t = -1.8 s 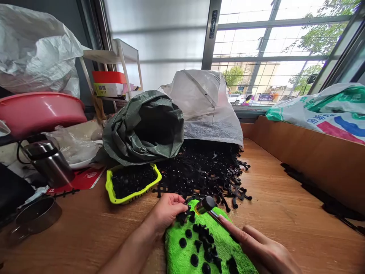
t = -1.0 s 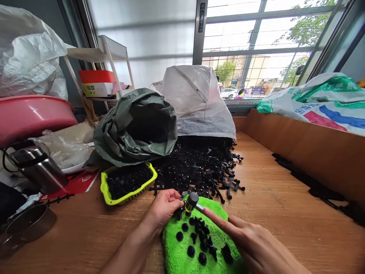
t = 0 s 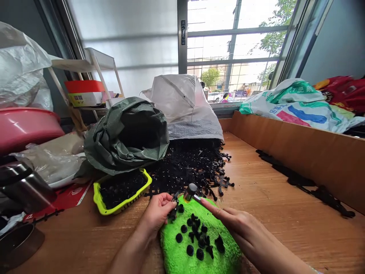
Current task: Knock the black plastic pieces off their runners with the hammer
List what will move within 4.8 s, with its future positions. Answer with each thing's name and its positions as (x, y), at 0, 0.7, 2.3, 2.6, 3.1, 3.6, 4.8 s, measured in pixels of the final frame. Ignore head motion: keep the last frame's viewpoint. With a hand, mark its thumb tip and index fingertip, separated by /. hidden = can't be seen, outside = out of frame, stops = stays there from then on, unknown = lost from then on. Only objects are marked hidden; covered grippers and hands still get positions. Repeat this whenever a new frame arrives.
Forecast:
small mallet with yellow and black head: (200, 199) (217, 214) (198, 222) (193, 226) (210, 230) (202, 232) (230, 211)
black plastic runner with pieces: (175, 208) (175, 214) (172, 220) (170, 216) (167, 260) (171, 255) (166, 212)
left hand: (180, 202)/(174, 204) (183, 213)/(176, 205) (181, 214)/(173, 210) (183, 215)/(173, 209) (172, 240)/(177, 240) (173, 236)/(179, 234) (169, 217)/(168, 205)
right hand: (223, 222)/(202, 201) (242, 243)/(221, 216) (236, 247)/(203, 223) (231, 253)/(197, 227) outside/(218, 231) (238, 272)/(208, 235) (252, 235)/(230, 209)

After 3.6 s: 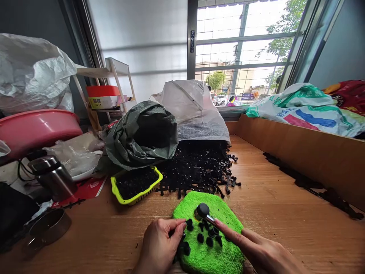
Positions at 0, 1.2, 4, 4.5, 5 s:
small mallet with yellow and black head: (212, 221) (237, 203) hidden hidden (270, 214)
black plastic runner with pieces: (183, 241) (178, 203) hidden hidden hidden
left hand: (185, 224)/(190, 224) (181, 207)/(179, 197) (72, 255)/(69, 265) (179, 178)/(186, 182) (179, 163)/(181, 166)
right hand: (245, 255)/(218, 222) (258, 224)/(237, 201) unknown

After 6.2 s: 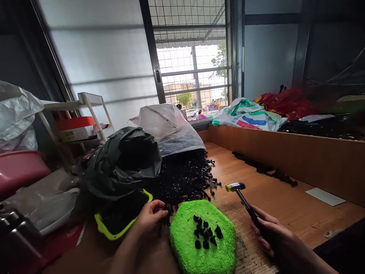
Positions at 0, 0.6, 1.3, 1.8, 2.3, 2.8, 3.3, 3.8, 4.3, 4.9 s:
small mallet with yellow and black head: (244, 201) (248, 207) (248, 205) (245, 205) (245, 206) (217, 227) (216, 236) (216, 216) (216, 223) (213, 234)
black plastic runner with pieces: (168, 212) (173, 238) (186, 261) (192, 247) (194, 248) (194, 248) (196, 248) (196, 246) (195, 247) (195, 250)
left hand: (171, 210)/(168, 210) (173, 226)/(169, 227) (190, 259)/(180, 258) (197, 242)/(188, 243) (200, 242)/(190, 243) (199, 237)/(189, 244) (199, 237)/(192, 243) (200, 236)/(188, 242) (199, 236)/(189, 244) (199, 237)/(192, 242)
right hand: (258, 218)/(246, 203) (255, 214)/(246, 211) (256, 215)/(246, 209) (254, 216)/(243, 207) (255, 217)/(241, 205) (242, 243)/(219, 222) (243, 248)/(217, 230) (247, 241)/(217, 215) (245, 242)/(217, 219) (249, 252)/(214, 225)

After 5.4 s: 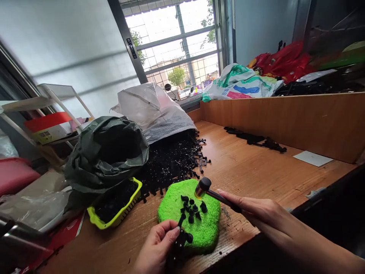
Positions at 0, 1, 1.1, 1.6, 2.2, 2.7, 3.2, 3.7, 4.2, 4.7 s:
small mallet with yellow and black head: (216, 196) (208, 207) (205, 200) (199, 206) (212, 192) stops
black plastic runner with pieces: (181, 237) (184, 236) (184, 235) (183, 237) (167, 227) (168, 222) (168, 206) (178, 198) (171, 197) (171, 199)
left hand: (182, 229)/(180, 231) (185, 223)/(185, 230) (185, 223)/(185, 230) (185, 222)/(185, 229) (165, 219)/(166, 223) (173, 219)/(167, 218) (172, 205)/(166, 200) (182, 191)/(172, 189) (174, 194)/(167, 194) (175, 195)/(168, 195)
right hand: (241, 209)/(217, 191) (238, 218)/(212, 202) (236, 215)/(209, 198) (234, 213)/(201, 199) (232, 206)/(212, 189) (233, 205)/(215, 190) (231, 204)/(213, 191) (232, 204)/(214, 191) (234, 203)/(216, 191) (230, 204)/(214, 193)

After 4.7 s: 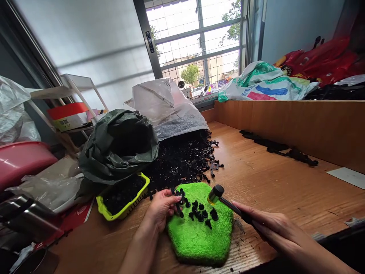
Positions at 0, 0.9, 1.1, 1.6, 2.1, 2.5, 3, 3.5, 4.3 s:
small mallet with yellow and black head: (227, 203) (202, 195) (202, 194) (198, 198) (202, 199) (205, 199) (212, 198) stops
black plastic runner with pieces: (180, 201) (181, 200) (181, 200) (180, 203) (180, 202) (182, 204) (183, 194) (188, 193) (185, 192)
left hand: (184, 197)/(177, 196) (183, 196)/(179, 196) (184, 196)/(179, 196) (182, 198)/(176, 195) (183, 198)/(174, 196) (182, 199)/(174, 197) (183, 190)/(175, 189) (185, 187)/(177, 186) (185, 187)/(175, 187)
right hand: (249, 218)/(229, 202) (221, 205)/(204, 191) (221, 205)/(204, 192) (224, 205)/(199, 192) unknown

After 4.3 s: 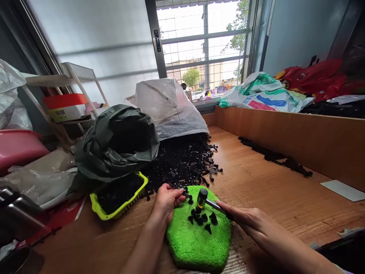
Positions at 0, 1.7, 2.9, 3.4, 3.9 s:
small mallet with yellow and black head: (213, 205) (205, 189) hidden hidden hidden
black plastic runner with pieces: (185, 194) (185, 195) outside hidden hidden
right hand: (236, 218)/(214, 202) (225, 203)/(206, 187) unknown

